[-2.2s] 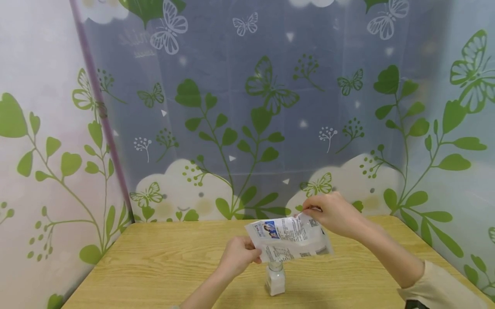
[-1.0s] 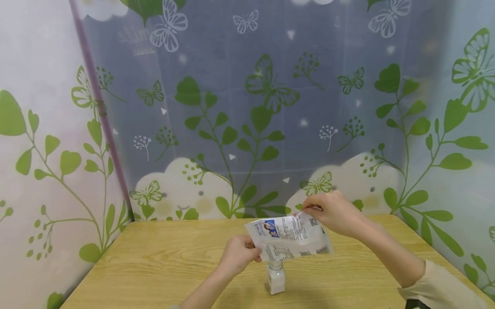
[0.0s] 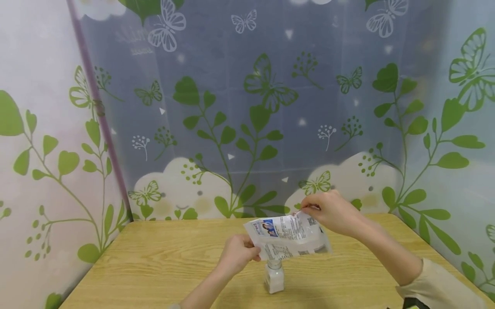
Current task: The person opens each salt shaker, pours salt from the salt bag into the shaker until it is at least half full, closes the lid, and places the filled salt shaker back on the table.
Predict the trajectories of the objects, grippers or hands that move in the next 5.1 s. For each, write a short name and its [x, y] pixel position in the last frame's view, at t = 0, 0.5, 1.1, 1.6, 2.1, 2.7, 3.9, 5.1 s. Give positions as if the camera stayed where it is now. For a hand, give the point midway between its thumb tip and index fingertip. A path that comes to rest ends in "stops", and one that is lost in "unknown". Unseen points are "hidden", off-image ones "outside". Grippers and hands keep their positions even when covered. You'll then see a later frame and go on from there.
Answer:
white plastic salt bag: [286, 236] [287, 236] [288, 236] [290, 236] [293, 237] [294, 238] [305, 242] [314, 255]
left hand: [260, 244] [260, 244] [260, 244] [261, 244] [261, 243] [261, 242] [269, 237] [286, 227]
right hand: [300, 207] [300, 208] [302, 208] [305, 210] [309, 211] [313, 213] [326, 222] [335, 249]

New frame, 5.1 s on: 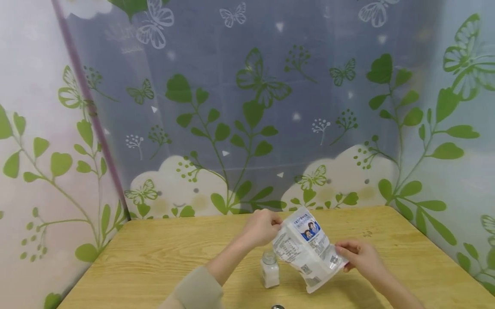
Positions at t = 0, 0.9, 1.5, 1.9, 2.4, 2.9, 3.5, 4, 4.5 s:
white plastic salt bag: [309, 249] [312, 252] [309, 247] [303, 228] [281, 213] [251, 210] [204, 213] [169, 215] [150, 224]
left hand: [280, 222] [291, 219] [300, 210] [294, 193] [271, 179] [239, 177] [189, 184] [157, 185] [141, 195]
right hand: [330, 243] [330, 260] [323, 259] [316, 243] [297, 231] [270, 227] [231, 223] [199, 228] [176, 236]

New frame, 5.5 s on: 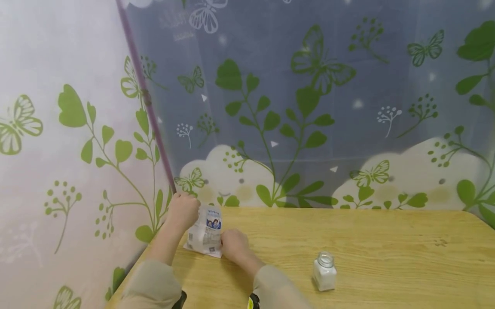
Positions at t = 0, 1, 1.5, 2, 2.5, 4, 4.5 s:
left hand: [195, 206] [205, 202] [213, 197] [238, 201] [270, 221] [324, 264] [328, 268]
right hand: [226, 242] [223, 232] [230, 224] [259, 218] [297, 226] [338, 299] outside

